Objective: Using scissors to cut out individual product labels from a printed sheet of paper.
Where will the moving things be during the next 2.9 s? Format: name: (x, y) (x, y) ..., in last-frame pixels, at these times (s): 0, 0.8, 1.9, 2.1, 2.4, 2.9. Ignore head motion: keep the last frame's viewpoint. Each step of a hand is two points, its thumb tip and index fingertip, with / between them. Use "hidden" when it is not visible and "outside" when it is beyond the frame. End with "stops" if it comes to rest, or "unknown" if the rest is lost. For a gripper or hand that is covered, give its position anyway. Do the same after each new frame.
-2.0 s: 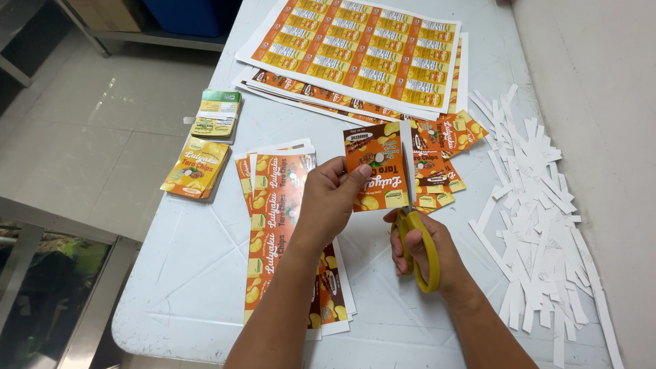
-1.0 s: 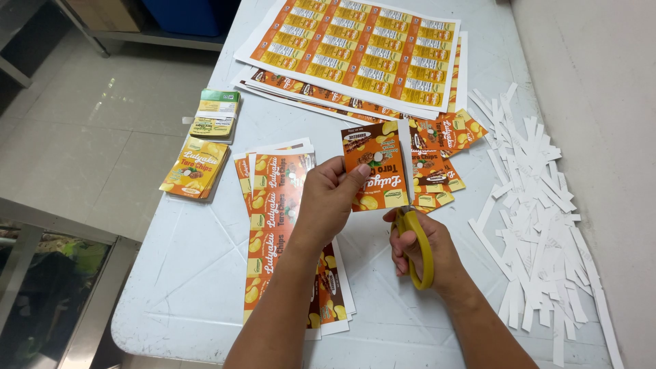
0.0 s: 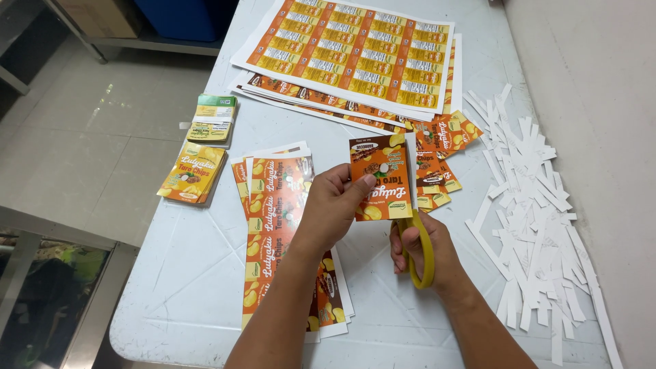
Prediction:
yellow-handled scissors: (414, 217) (417, 217) (506, 199) (504, 200) (528, 200) (522, 189)
single orange taro chips label: (380, 177) (384, 183) (369, 162) (393, 161) (443, 175) (473, 171)
left hand: (369, 178)/(375, 177) (373, 183)/(379, 180) (353, 164)/(363, 162) (379, 169)/(375, 163) (415, 160)/(390, 146) (472, 133)/(480, 116)
right hand: (408, 226)/(393, 235) (413, 224)/(395, 239) (559, 198)/(482, 181) (557, 198)/(471, 179) (581, 202)/(500, 176) (511, 172)/(492, 193)

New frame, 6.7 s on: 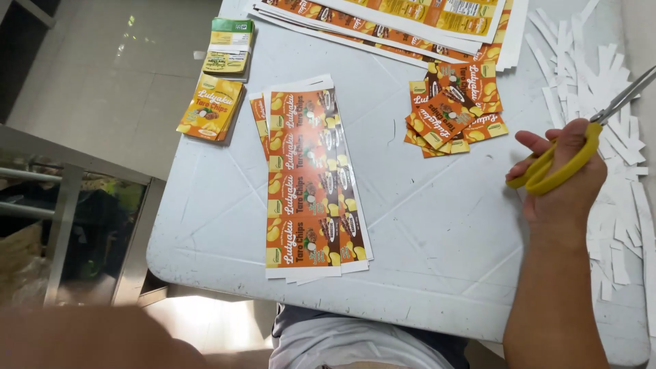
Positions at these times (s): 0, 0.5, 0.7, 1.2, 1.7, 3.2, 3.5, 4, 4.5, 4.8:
yellow-handled scissors: (582, 138) (563, 143) (554, 143) (554, 143) (545, 140) (469, 157) stops
strip of orange taro chips labels: (302, 176) (302, 176) (298, 173) (387, 178) (380, 87) (322, 80) stops
left hand: (247, 231)/(165, 139) (301, 216)/(253, 168) (272, 190)/(270, 188) (326, 125)/(350, 131) (416, 108)/(403, 98) (372, 114)/(365, 103) (372, 114)/(365, 103) (373, 113)/(366, 103) (373, 115)/(368, 108) (372, 115)/(368, 109)
right hand: (582, 116)/(553, 138) (555, 121)/(535, 143) (542, 125)/(523, 141) (503, 151)/(515, 145) (495, 143)/(497, 147) (480, 176)/(434, 150) (481, 175)/(434, 152) (482, 173)/(433, 151) (474, 172)/(436, 154) (470, 171)/(435, 155)

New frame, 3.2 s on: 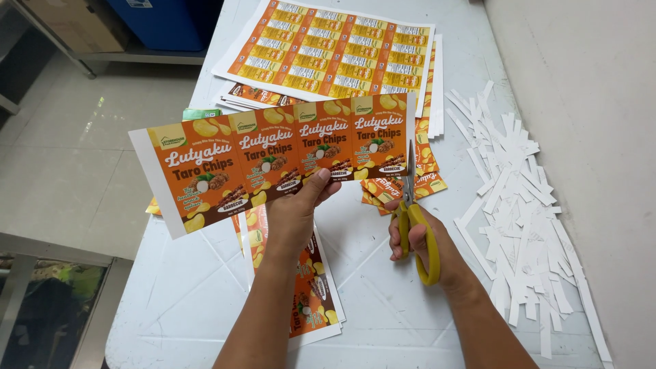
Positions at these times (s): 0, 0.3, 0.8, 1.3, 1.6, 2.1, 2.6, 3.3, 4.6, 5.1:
yellow-handled scissors: (412, 213) (411, 213) (412, 213) (411, 212) (412, 212) (412, 211) (416, 210) (421, 208) (435, 205) (434, 205)
strip of orange taro chips labels: (282, 157) (281, 157) (283, 157) (283, 157) (283, 157) (284, 156) (293, 157) (299, 161) (317, 168) (315, 167)
left hand: (326, 184)/(320, 174) (326, 184)/(320, 174) (327, 183)/(321, 175) (327, 185)/(323, 178) (327, 184)/(323, 179) (327, 183)/(325, 179) (329, 185)/(331, 185) (336, 188)/(333, 184) (349, 196)/(346, 197) (348, 194)/(347, 192)
right hand: (420, 230)/(385, 208) (421, 229)/(385, 209) (421, 227)/(385, 209) (416, 227)/(387, 211) (413, 226)/(387, 212) (408, 226)/(388, 214) (419, 223)/(388, 213) (421, 215)/(394, 215) (423, 208)/(406, 218) (424, 204)/(410, 218)

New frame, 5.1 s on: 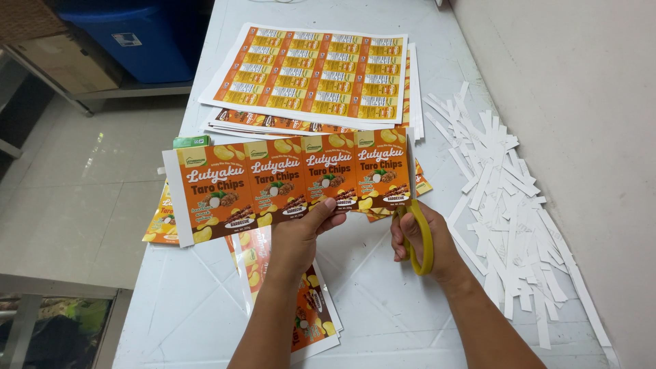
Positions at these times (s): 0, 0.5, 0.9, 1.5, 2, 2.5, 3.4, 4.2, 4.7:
yellow-handled scissors: (414, 207) (414, 206) (421, 204) (420, 202) (460, 197) (378, 236) (364, 235) stops
strip of orange taro chips labels: (295, 182) (295, 183) (303, 185) (305, 184) (300, 181) (271, 176) (283, 187) (287, 185) (288, 184)
left hand: (331, 205)/(330, 203) (332, 206)/(332, 207) (338, 209)/(337, 207) (337, 211)/(332, 203) (334, 205)/(331, 203) (310, 189)/(315, 188) (316, 195)/(335, 206) (324, 205)/(327, 204) (325, 204)/(327, 202)
right hand: (404, 207)/(394, 222) (400, 209)/(397, 222) (403, 205)/(399, 220) (405, 206)/(400, 219) (488, 185)/(440, 186) (388, 237)/(355, 232) (369, 245)/(348, 240) stops

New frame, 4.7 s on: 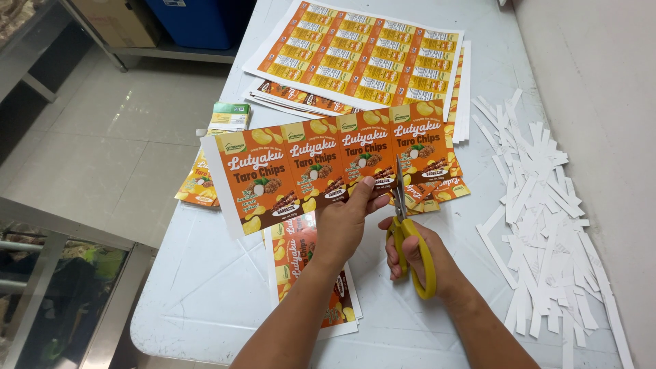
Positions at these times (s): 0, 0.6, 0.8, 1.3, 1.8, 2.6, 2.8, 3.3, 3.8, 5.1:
yellow-handled scissors: (404, 227) (403, 225) (403, 225) (410, 221) (429, 212) (428, 212) (428, 212) (428, 212) (429, 212) (446, 209)
strip of orange taro chips labels: (333, 164) (333, 162) (333, 163) (341, 153) (367, 154) (366, 153) (366, 154) (366, 154) (366, 152) (368, 162)
left hand: (368, 189)/(368, 189) (367, 189)/(366, 188) (368, 189)/(366, 189) (362, 186)/(359, 181) (363, 183)/(361, 179) (362, 181)/(361, 178) (361, 180)/(361, 177) (362, 179)/(363, 177) (362, 179)/(363, 178) (378, 185)/(377, 181)
right hand: (411, 237)/(380, 230) (405, 238)/(382, 231) (403, 238)/(382, 231) (403, 233)/(389, 228) (434, 223)/(400, 218) (428, 220)/(402, 219) (425, 221)/(401, 219) (422, 221)/(402, 219) (423, 220)/(403, 221) (440, 212)/(426, 230)

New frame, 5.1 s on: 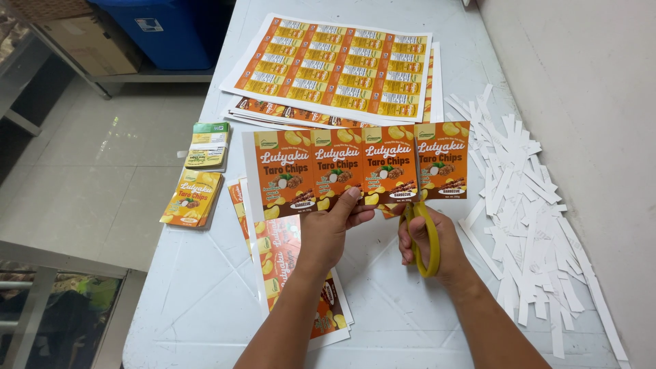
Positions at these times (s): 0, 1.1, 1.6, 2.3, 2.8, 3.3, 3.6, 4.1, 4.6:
yellow-handled scissors: (420, 208) (427, 203) (413, 207) (408, 212) (374, 234) (377, 231) (377, 229) (377, 229) (388, 224)
strip of orange taro chips labels: (343, 169) (345, 174) (320, 171) (329, 154) (319, 157) (333, 161) (334, 161) (333, 161) (345, 154)
orange barbecue label piece: (443, 161) (445, 171) (414, 194) stops
left hand: (355, 191)/(355, 187) (365, 198)/(364, 197) (342, 190)/(334, 189) (321, 175)/(327, 185) (318, 178)/(332, 200) (331, 181)/(333, 209) (332, 183)/(329, 209) (332, 183)/(337, 206) (320, 178)/(325, 181)
right hand: (413, 212)/(404, 231) (422, 202)/(410, 236) (435, 192)/(392, 220) (419, 203)/(383, 211) (376, 244)/(353, 237) (381, 234)/(362, 258) (379, 232)/(362, 257) (375, 233)/(365, 256) (386, 235)/(366, 231)

